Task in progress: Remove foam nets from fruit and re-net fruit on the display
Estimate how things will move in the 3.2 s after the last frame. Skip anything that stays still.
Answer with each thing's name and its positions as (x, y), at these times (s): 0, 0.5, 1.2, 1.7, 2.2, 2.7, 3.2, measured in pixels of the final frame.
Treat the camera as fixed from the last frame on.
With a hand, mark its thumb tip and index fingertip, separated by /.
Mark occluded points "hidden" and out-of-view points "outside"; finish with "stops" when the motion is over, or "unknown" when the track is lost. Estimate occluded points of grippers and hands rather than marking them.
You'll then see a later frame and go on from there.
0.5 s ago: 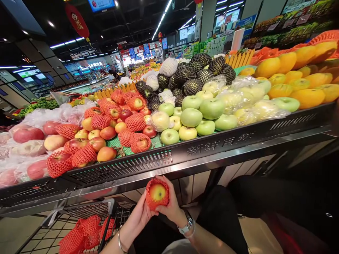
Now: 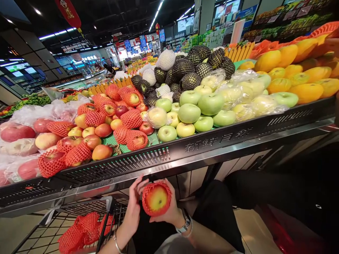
yellow-red apple in red foam net: (156, 198) (152, 201) (104, 138) (104, 145) stops
left hand: (137, 204)/(142, 180) (159, 219)/(148, 187) (110, 146)/(109, 126) (59, 201)/(65, 194) unknown
right hand: (151, 227)/(164, 182) (170, 208)/(162, 179) (167, 189)/(162, 184) (180, 175)/(180, 169) (176, 177)/(174, 175) (168, 183)/(164, 183) (150, 203)/(151, 184)

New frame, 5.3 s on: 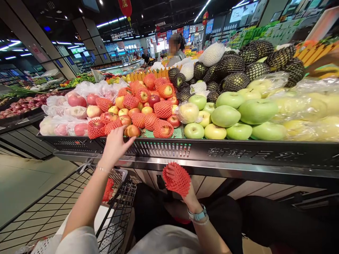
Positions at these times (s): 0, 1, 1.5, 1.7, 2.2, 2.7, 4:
red-orange apple: (132, 131) (153, 154) (166, 168) (170, 176) (171, 181) (168, 171) (167, 176)
red foam net: (177, 179) (180, 181) (175, 181) (175, 179) (171, 183) (175, 175) (167, 177)
right hand: (179, 173)/(172, 166) (182, 177)/(178, 166) (167, 179)/(176, 164) (164, 183)/(172, 165) (164, 190)/(160, 175) (174, 175)/(171, 165) (170, 183)/(171, 166)

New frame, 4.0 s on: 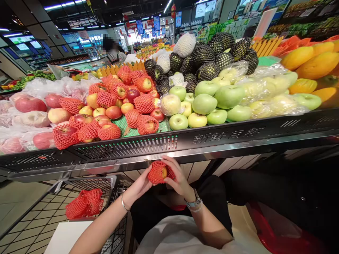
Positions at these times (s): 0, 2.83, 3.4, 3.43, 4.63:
red-orange apple: (158, 172) (152, 178) (151, 172) (148, 170) (120, 121)
red foam net: (158, 174) (152, 179) (149, 173) (146, 171) (120, 122)
right hand: (163, 178)/(161, 161) (156, 176)/(151, 164) (172, 179)/(162, 161) (171, 178)/(162, 162) (156, 178)/(150, 177)

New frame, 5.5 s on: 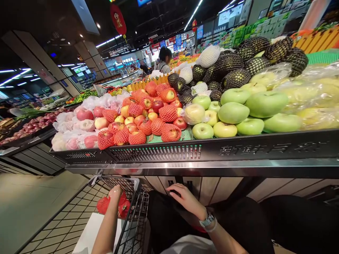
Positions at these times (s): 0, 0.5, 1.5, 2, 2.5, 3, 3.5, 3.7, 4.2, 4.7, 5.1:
yellow-red apple: (132, 128) (132, 128) (132, 128) (130, 127) (119, 124) (174, 173) (183, 178) (183, 179) (179, 171) (187, 177) (185, 173)
red foam net: (120, 200) (155, 181) (183, 182) (188, 176) (187, 178) (189, 185) (184, 180) (183, 179) (181, 174) (187, 181) (186, 177)
left hand: (126, 188)/(124, 186) (147, 176)/(151, 175) (134, 125)/(127, 121) (138, 127)/(129, 127) (114, 124)/(120, 120) (173, 175)/(174, 164) (177, 178)/(181, 165) (185, 186)/(181, 165) (169, 166)/(176, 162) (178, 171)/(190, 176) (176, 170)/(184, 172)
right hand: (171, 192)/(166, 191) (179, 187)/(173, 179) (179, 191)/(180, 179) (186, 183)/(185, 173) (184, 184)/(184, 174) (182, 194)/(182, 173) (181, 189)/(179, 172) (181, 190)/(178, 173) (209, 182)/(211, 167) (189, 185)/(193, 165) (197, 176)/(196, 170)

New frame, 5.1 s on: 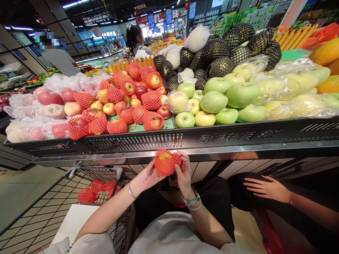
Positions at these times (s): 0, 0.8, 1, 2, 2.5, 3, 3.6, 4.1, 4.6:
yellow-red apple: (166, 162) (164, 159) (164, 160) (165, 173) (166, 175) (154, 166) (110, 112) (112, 114) (112, 114)
red foam net: (166, 164) (164, 164) (164, 164) (164, 177) (165, 178) (154, 169) (112, 112) stops
left hand: (157, 159)/(165, 160) (156, 157)/(162, 156) (156, 157)/(162, 157) (166, 204)/(164, 159) (169, 188)/(161, 162) (159, 178)/(149, 156) (116, 121)/(112, 101) (102, 132)/(95, 121) (105, 132)/(96, 124)
right hand: (176, 163)/(176, 158) (174, 162)/(172, 159) (180, 164)/(181, 153) (153, 183)/(163, 161) (162, 174)/(162, 161) (164, 179)/(164, 161) (176, 167)/(171, 159) (171, 164)/(166, 163) (168, 166)/(163, 166)

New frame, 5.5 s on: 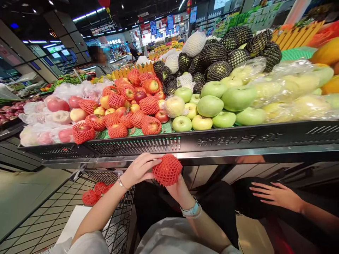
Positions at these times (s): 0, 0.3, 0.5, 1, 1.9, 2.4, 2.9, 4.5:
red apple in red foam net: (167, 170) (166, 171) (166, 171) (166, 171) (161, 174) (171, 186) (94, 123) (99, 132)
left hand: (157, 180)/(163, 162) (151, 172)/(156, 171) (151, 178)/(157, 176) (158, 186)/(160, 159) (166, 189)/(159, 160) (176, 211)/(167, 173) (97, 132)/(88, 115) unknown
right hand: (177, 174)/(164, 158) (179, 170)/(162, 161) (178, 167)/(162, 161) (173, 174)/(169, 161) (170, 172)/(169, 173) unknown

